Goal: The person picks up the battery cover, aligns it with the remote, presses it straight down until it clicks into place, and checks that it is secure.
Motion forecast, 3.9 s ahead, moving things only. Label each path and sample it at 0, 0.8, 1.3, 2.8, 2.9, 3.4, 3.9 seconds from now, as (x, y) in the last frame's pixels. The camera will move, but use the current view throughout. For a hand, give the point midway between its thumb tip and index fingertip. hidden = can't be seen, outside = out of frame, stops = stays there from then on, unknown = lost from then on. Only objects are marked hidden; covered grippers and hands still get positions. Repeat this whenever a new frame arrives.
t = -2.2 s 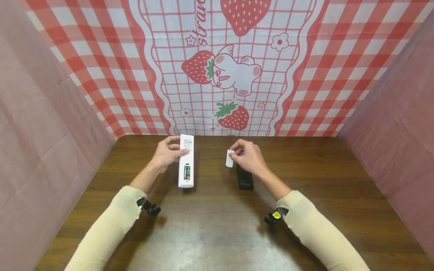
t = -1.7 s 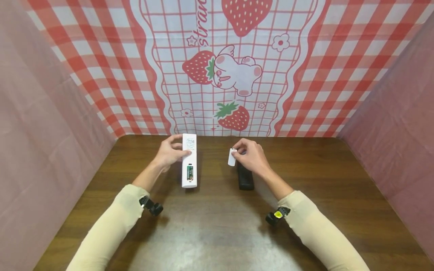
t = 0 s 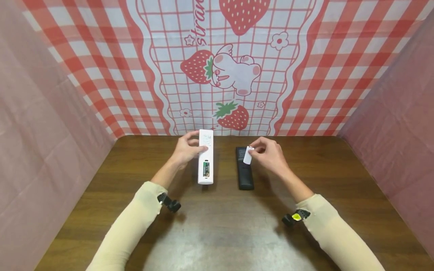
white remote control: (206, 157) (209, 155) (210, 155) (217, 155) (217, 155) (218, 155) (221, 155)
left hand: (208, 140) (210, 139) (212, 138) (218, 138) (218, 138) (219, 138) (222, 138)

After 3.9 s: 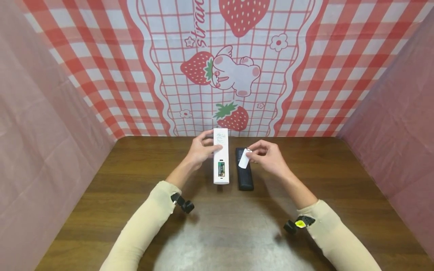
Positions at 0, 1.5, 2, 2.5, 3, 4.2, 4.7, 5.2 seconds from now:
white battery cover: (245, 159) (236, 160) (235, 162) (232, 164) (231, 166) (230, 168) stops
right hand: (251, 152) (242, 154) (240, 154) (239, 156) (237, 158) (234, 162) stops

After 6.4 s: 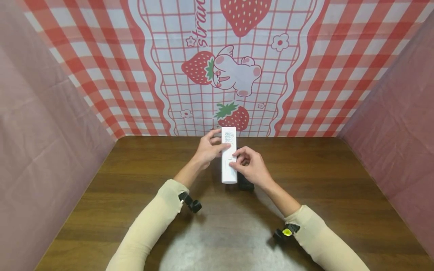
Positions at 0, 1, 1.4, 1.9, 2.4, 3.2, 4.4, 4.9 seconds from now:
right hand: (237, 160) (242, 148) (239, 150) (237, 150) (238, 149) (239, 148) (236, 150) (233, 152)

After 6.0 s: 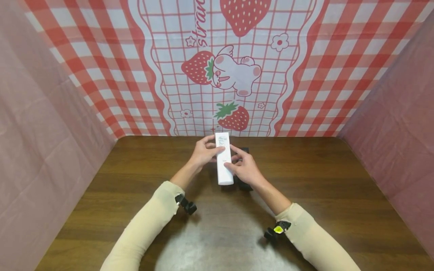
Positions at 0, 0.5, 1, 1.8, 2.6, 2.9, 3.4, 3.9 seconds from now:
white remote control: (224, 159) (223, 161) (223, 161) (222, 165) (220, 167) stops
white battery cover: (225, 170) (224, 171) (224, 172) (222, 175) stops
left hand: (224, 141) (223, 144) (221, 146) (222, 151) (220, 156) stops
right hand: (231, 154) (231, 155) (231, 157) (230, 162) (227, 163) stops

